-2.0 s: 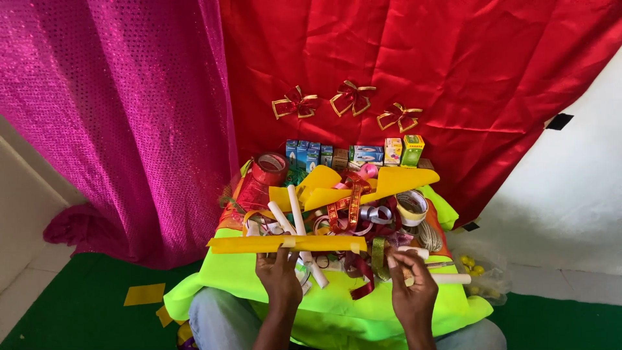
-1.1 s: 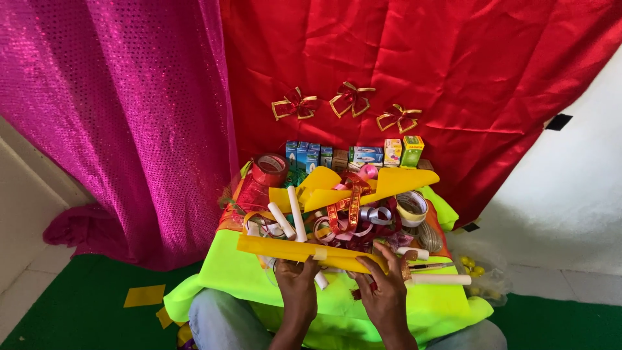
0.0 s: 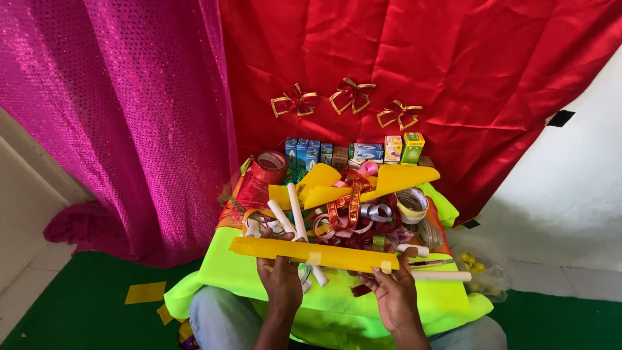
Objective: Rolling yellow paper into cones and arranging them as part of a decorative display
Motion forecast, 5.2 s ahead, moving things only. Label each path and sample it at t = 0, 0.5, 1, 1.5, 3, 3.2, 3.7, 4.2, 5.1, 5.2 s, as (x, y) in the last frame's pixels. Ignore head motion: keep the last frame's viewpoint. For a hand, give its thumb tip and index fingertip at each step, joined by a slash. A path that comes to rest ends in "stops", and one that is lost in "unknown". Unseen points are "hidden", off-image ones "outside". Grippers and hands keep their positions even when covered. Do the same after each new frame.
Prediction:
rolled yellow paper tube: (315, 254) (323, 253) (319, 255) (325, 255) (310, 263) (312, 262) (307, 266) (305, 268) (308, 261) (307, 260)
left hand: (285, 243)/(272, 231) (276, 242)/(274, 236) (269, 242)/(270, 244) (286, 244)/(279, 239) (305, 251)/(304, 251) (302, 253)/(306, 253) (297, 256)/(293, 250) (295, 254)/(292, 258) (311, 263)/(311, 256) (309, 264)/(308, 252)
right hand: (374, 270)/(383, 252) (382, 266)/(385, 254) (375, 269)/(380, 257) (380, 269)/(385, 258) (369, 276)/(374, 264) (370, 278)/(370, 268) (372, 286)/(370, 267) (365, 278)/(366, 273) stops

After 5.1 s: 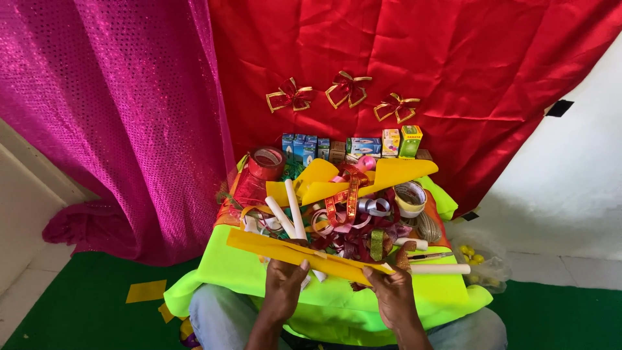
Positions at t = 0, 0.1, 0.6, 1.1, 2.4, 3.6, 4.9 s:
rolled yellow paper tube: (306, 258) (305, 257) (297, 259) (292, 255) (297, 252) (303, 253) (279, 248)
left hand: (309, 259)/(309, 253) (307, 260)/(306, 248) (295, 256)/(289, 247) (291, 255)/(296, 245) (318, 260)/(313, 235) (331, 265)/(327, 249) (298, 252)/(291, 246)
right hand: (364, 271)/(362, 267) (365, 271)/(361, 267) (354, 284)/(353, 270) (346, 285)/(344, 273) (348, 280)/(347, 267) (319, 276)/(316, 264) (347, 284)/(345, 276)

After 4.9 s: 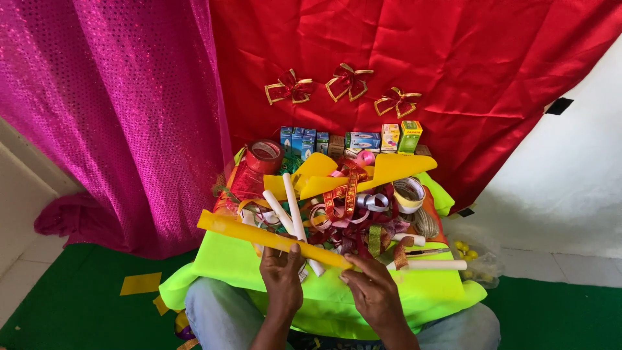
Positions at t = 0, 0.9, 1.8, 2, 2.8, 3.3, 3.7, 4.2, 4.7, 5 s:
rolled yellow paper tube: (277, 241) (315, 249) (320, 253) (329, 246) (348, 230) (350, 225) (349, 225) (350, 225) (347, 225) (346, 228)
left hand: (296, 245)/(290, 240) (279, 239)/(284, 219) (312, 260)/(329, 241) (320, 248)/(340, 232) (345, 229)/(344, 216) (354, 229)/(343, 219) (353, 233)/(343, 219) stops
right hand: (345, 278)/(343, 270) (360, 270)/(367, 255) (330, 275)/(336, 261) (328, 274)/(332, 259) (336, 263)/(330, 255) (366, 242)/(364, 236) (355, 234)/(359, 221) (349, 223)/(361, 222) (354, 233)/(370, 196) (353, 233)/(354, 222)

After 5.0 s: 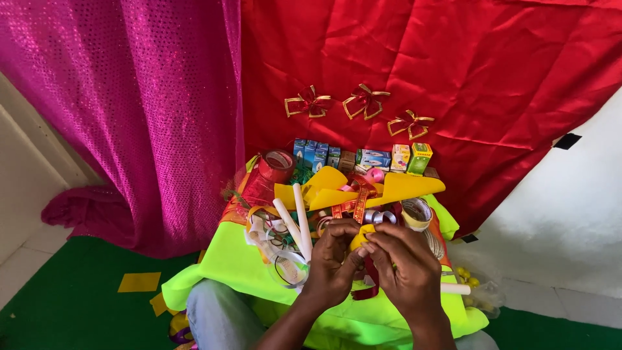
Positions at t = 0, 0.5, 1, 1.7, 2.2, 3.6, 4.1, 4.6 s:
rolled yellow paper tube: (361, 240) (360, 242) (359, 242) (356, 241) (358, 244) (315, 233) (312, 241) (313, 241)
left hand: (366, 248)/(360, 235) (366, 251)/(365, 226) (363, 248)/(365, 233) (358, 248)/(361, 238) (358, 254)/(360, 216) (311, 234)/(314, 215) (312, 240)/(317, 221) (314, 245)/(319, 226)
right hand: (368, 245)/(370, 235) (370, 247)/(371, 235) (367, 247)/(368, 232) (359, 249)/(363, 239) (364, 245)/(366, 241) (346, 289)/(336, 286) (362, 286)/(334, 286) (342, 294)/(328, 285)

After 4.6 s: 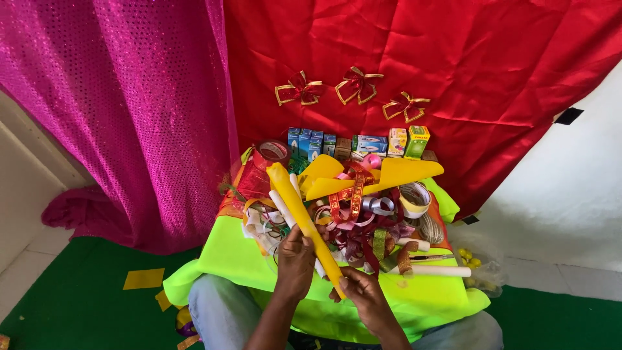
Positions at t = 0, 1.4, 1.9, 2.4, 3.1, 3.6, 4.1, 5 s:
rolled yellow paper tube: (308, 229) (324, 232) (327, 233) (324, 238) (321, 229) (317, 240) (312, 244) (309, 244)
right hand: (339, 280)/(326, 272) (355, 270)/(356, 257) (360, 267)/(358, 254) (357, 273)/(355, 260) (355, 261)/(352, 247) (354, 262)/(356, 249) (380, 257)/(377, 263) (369, 257)/(363, 245)

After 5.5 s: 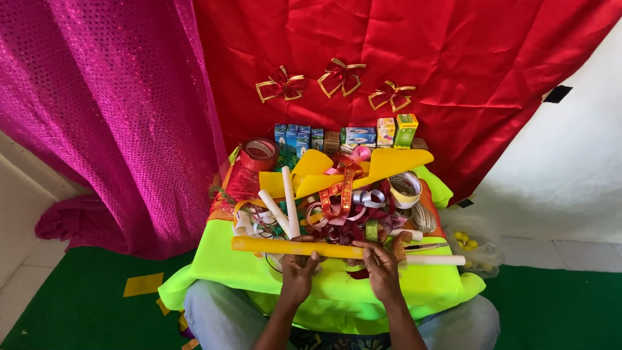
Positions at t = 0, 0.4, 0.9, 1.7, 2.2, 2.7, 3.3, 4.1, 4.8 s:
rolled yellow paper tube: (299, 248) (298, 252) (299, 249) (293, 231) stops
left hand: (317, 252)/(315, 240) (316, 256)/(311, 245) (311, 249)/(310, 243) (317, 251)/(309, 231) (323, 254)/(307, 227) (329, 258)/(308, 234) (334, 260)/(313, 243) stops
right hand: (364, 251)/(355, 242) (364, 252)/(356, 243) (366, 256)/(360, 244) (347, 268)/(344, 260) (348, 266)/(345, 262) (348, 265)/(343, 261) stops

